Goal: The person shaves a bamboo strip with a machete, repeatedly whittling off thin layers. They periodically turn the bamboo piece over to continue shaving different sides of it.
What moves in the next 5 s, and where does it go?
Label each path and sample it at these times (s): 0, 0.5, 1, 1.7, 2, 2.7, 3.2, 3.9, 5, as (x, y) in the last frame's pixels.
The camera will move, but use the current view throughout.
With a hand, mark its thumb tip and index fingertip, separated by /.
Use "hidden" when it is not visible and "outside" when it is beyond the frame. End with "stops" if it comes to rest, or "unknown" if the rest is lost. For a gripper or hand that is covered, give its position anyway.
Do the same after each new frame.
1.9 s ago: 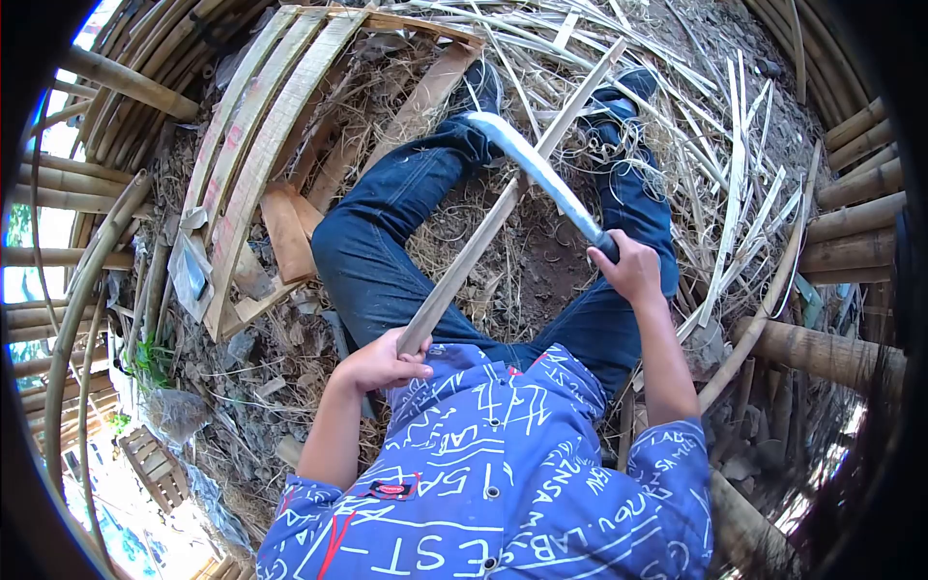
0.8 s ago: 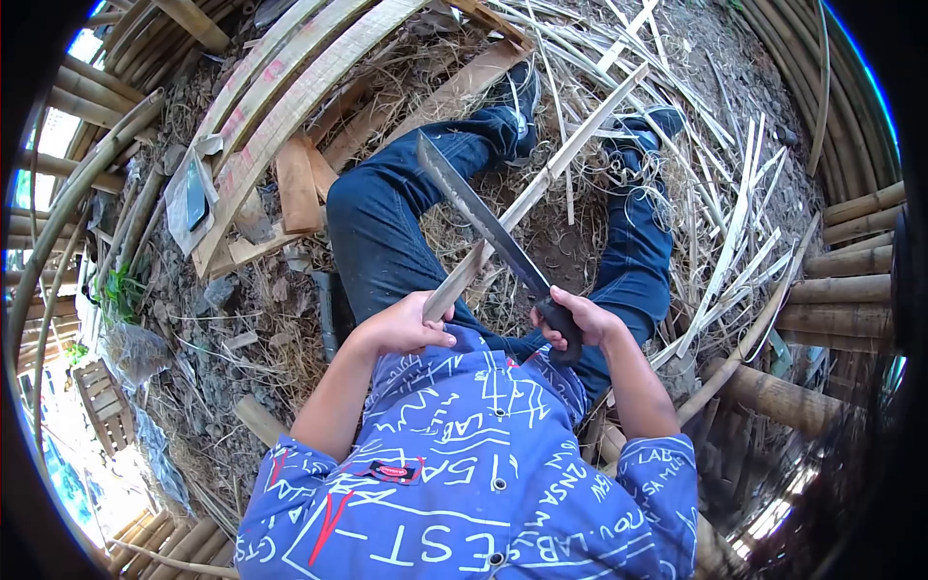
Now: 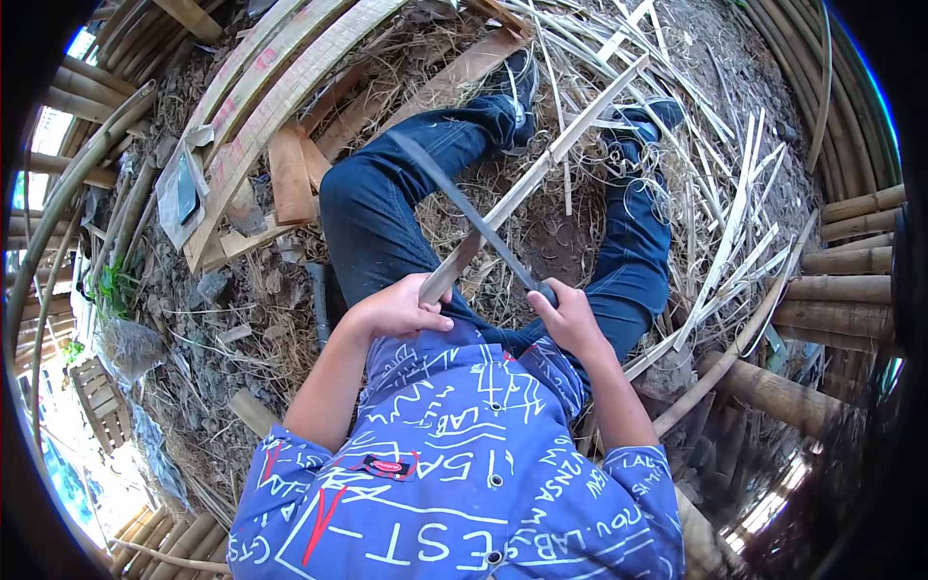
machete with black handle: (484, 229) (431, 259) (508, 202) (487, 194) (534, 168) (532, 156) (419, 230) (540, 148) (480, 200)
long bamboo strip: (538, 173) (546, 178) (536, 177) (547, 168) (541, 169) (544, 167) (538, 167) (536, 171) (561, 147)
left hand: (453, 327)/(445, 299) (473, 323)/(466, 296) (450, 327)/(443, 307) (444, 320)/(434, 300) (440, 321)/(428, 301) (436, 321)/(423, 302) (436, 304)/(422, 290) (434, 306)/(421, 298) (439, 319)/(425, 297)
right hand: (531, 287)/(538, 302) (484, 305)/(518, 296) (542, 260)/(567, 269) (527, 251)/(554, 257) (560, 222)/(580, 236) (563, 212)/(588, 223) (472, 297)/(498, 296) (558, 211)/(574, 226) (508, 262)/(533, 268)

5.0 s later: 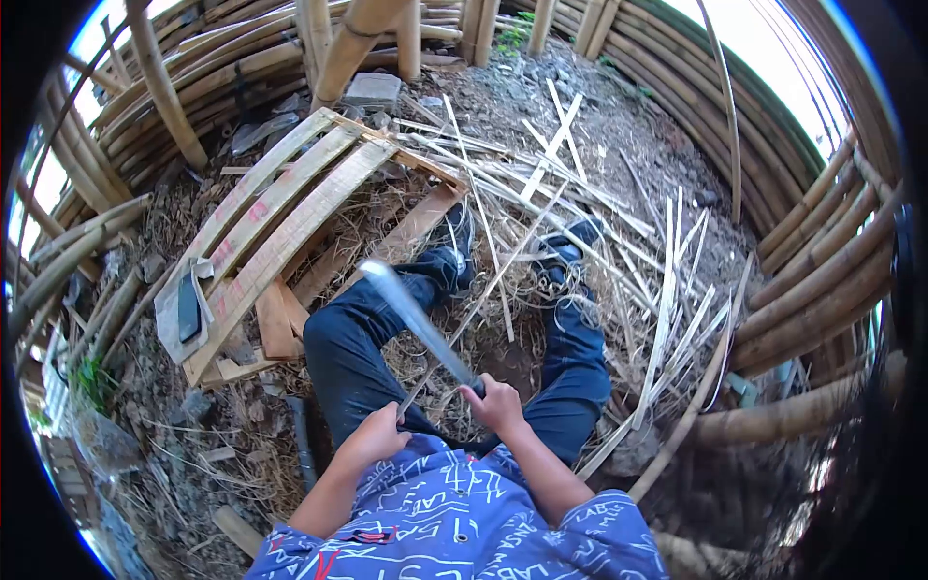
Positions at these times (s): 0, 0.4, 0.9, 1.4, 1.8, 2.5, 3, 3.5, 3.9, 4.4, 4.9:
machete with black handle: (432, 338) (503, 298) (444, 332) (408, 369) (403, 378) (411, 370) (464, 337) (424, 359) (454, 331) (458, 324) (448, 345)
long bamboo strip: (490, 287) (495, 298) (497, 293) (498, 312) (495, 309) (490, 310) (483, 305) (488, 305) (485, 311) stops
left hand: (409, 435)/(396, 419) (413, 451)/(404, 433) (419, 436)/(407, 422) (434, 442)/(432, 427) (432, 442)/(427, 424) (427, 443)/(423, 424) (412, 442)/(411, 424) (423, 445)/(420, 426) (421, 448)/(415, 434) (405, 419)/(408, 434) unknown
right hand: (461, 385)/(483, 387) (516, 333)/(534, 341) (469, 377)/(479, 387) (449, 410)/(454, 411) (443, 406)/(463, 398) (452, 398)/(476, 391) (493, 372)/(514, 377) (459, 383)/(482, 378) (479, 363)/(501, 364) (481, 355)/(505, 357) (482, 373)/(507, 369)

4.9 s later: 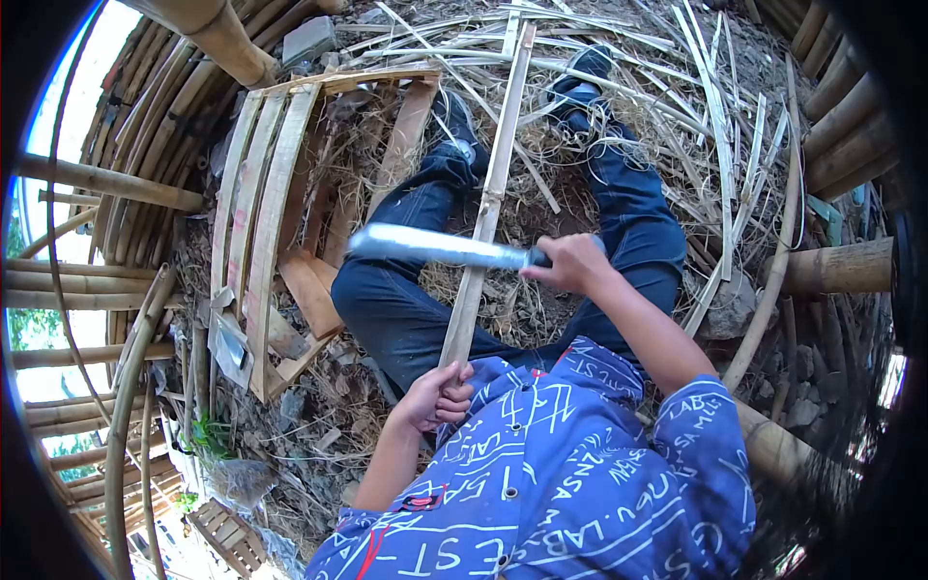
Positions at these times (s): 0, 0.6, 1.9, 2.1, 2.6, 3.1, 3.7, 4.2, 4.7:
machete with black handle: (473, 252) (491, 209) (446, 291) (446, 285) (468, 249) (415, 323) (424, 342) (458, 270) (434, 327)
long bamboo strip: (488, 200) (489, 201) (484, 191) (484, 189) (485, 210) (492, 206) (492, 216) (487, 219) (493, 225)
right hand: (521, 270)/(552, 253) (529, 235)/(561, 227) (513, 329)/(530, 312) (513, 326)/(529, 312) (523, 310)/(535, 319) (483, 351)/(508, 340) (476, 358)/(511, 337) (511, 308)/(546, 299) (485, 345)/(516, 321)

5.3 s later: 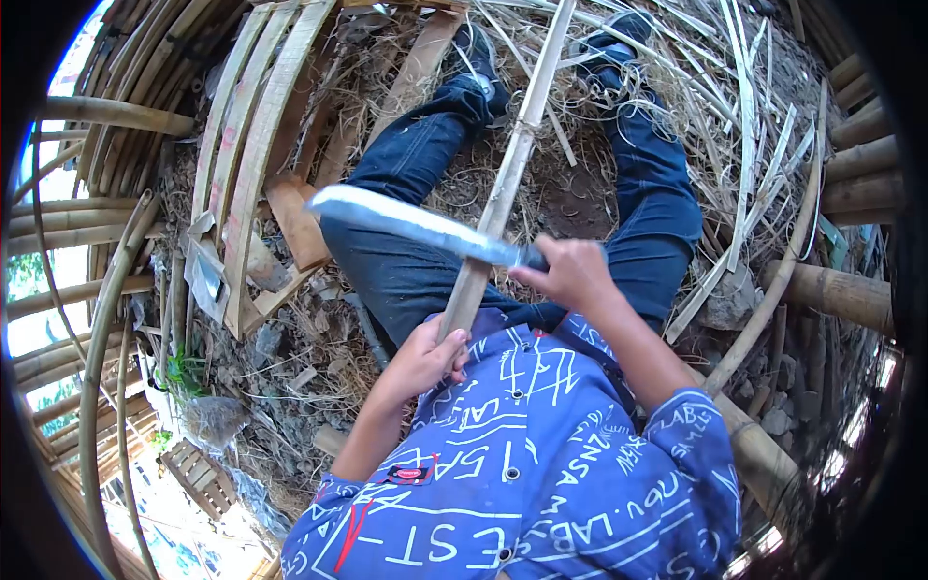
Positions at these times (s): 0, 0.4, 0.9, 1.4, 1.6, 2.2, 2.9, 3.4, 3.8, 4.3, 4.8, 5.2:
machete with black handle: (452, 236) (460, 231) (505, 148) (455, 227) (425, 260) (436, 251) (432, 260) (512, 146) (420, 287) (479, 179) (500, 136) (504, 132)
left hand: (464, 326)/(468, 331) (455, 332)/(459, 336) (450, 336)/(452, 340) (443, 330)/(445, 331) (444, 325)/(443, 317) (454, 323)/(454, 320) (454, 333)/(454, 329) (455, 346)/(460, 334) (452, 324)/(466, 307) (460, 333)/(459, 340) (463, 340)/(460, 343) (455, 341)/(451, 344)
right hand: (509, 270)/(545, 253) (521, 251)/(559, 242) (547, 200)/(579, 202) (519, 268)/(552, 258) (496, 297)/(526, 282) (497, 275)/(530, 257) (500, 284)/(533, 270) (553, 192)/(582, 197) (481, 308)/(517, 286) (530, 226)/(563, 224) (543, 177)/(576, 182) (547, 176)/(581, 179)

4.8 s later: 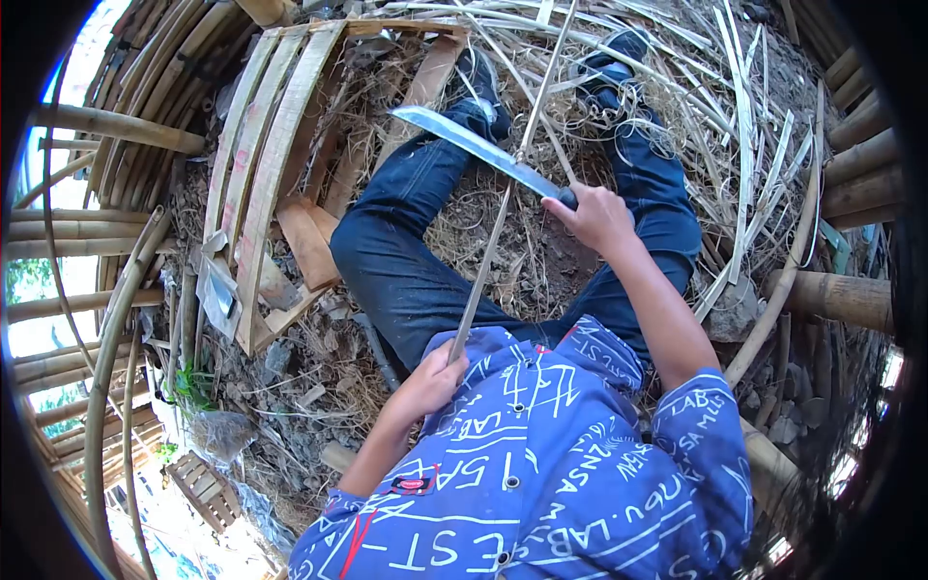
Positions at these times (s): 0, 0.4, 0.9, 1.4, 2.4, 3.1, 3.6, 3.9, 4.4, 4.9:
machete with black handle: (502, 161) (505, 157) (516, 161) (515, 156) (489, 184) (437, 283) (484, 170) (500, 146) (513, 150) (477, 201)
left hand: (467, 358)/(465, 361) (460, 358)/(456, 362) (463, 355)/(455, 356) (457, 350)/(452, 352) (476, 326)/(481, 331) (465, 325)/(453, 314) (463, 337)/(452, 330) (461, 336)/(454, 329) (449, 348)/(449, 342) (466, 332)/(460, 338)
right hand: (543, 200)/(576, 203) (547, 199)/(580, 200) (554, 194)/(587, 183) (554, 192)/(585, 182) (541, 234)/(560, 243) (488, 308)/(521, 293) (532, 212)/(560, 214) (542, 189)/(571, 194) (541, 185)/(574, 185) (532, 244)/(554, 237)

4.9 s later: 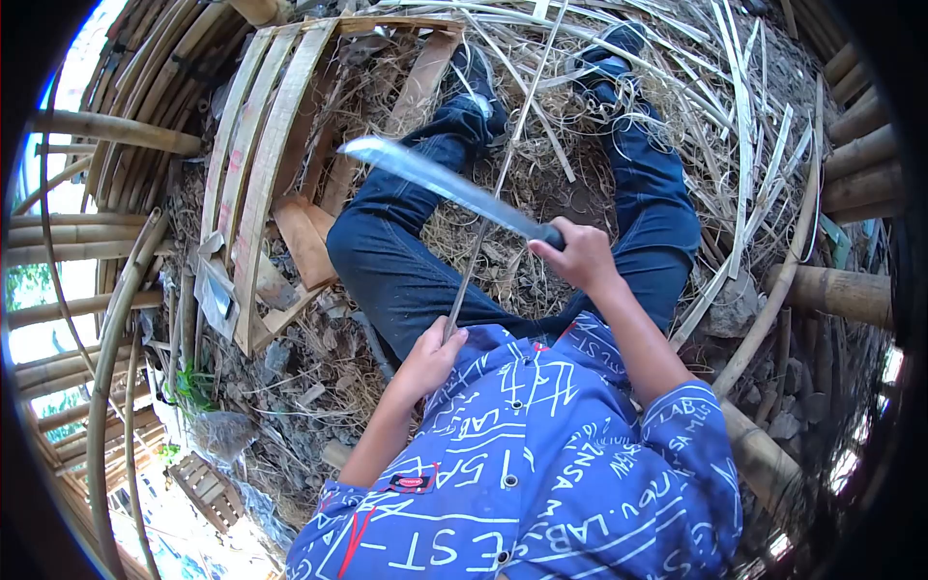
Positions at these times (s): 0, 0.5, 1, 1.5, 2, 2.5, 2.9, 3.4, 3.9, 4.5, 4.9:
machete with black handle: (473, 197) (499, 156) (501, 158) (518, 148) (490, 182) (425, 289) (429, 282) (466, 218) (472, 201) (483, 183) (494, 175)
left hand: (463, 330)/(458, 336) (458, 340)/(456, 347) (456, 341)/(453, 345) (458, 341)/(451, 346) (462, 350)/(460, 342) (477, 357)/(466, 341) (471, 363)/(459, 343) stops
right hand: (528, 240)/(551, 233) (535, 190)/(569, 189) (551, 201)/(579, 196) (547, 192)/(575, 187) (544, 232)/(564, 232) (483, 309)/(514, 289) (490, 298)/(519, 273) (523, 245)/(554, 234) (525, 234)/(557, 227) (531, 221)/(564, 218) (538, 212)/(572, 211)

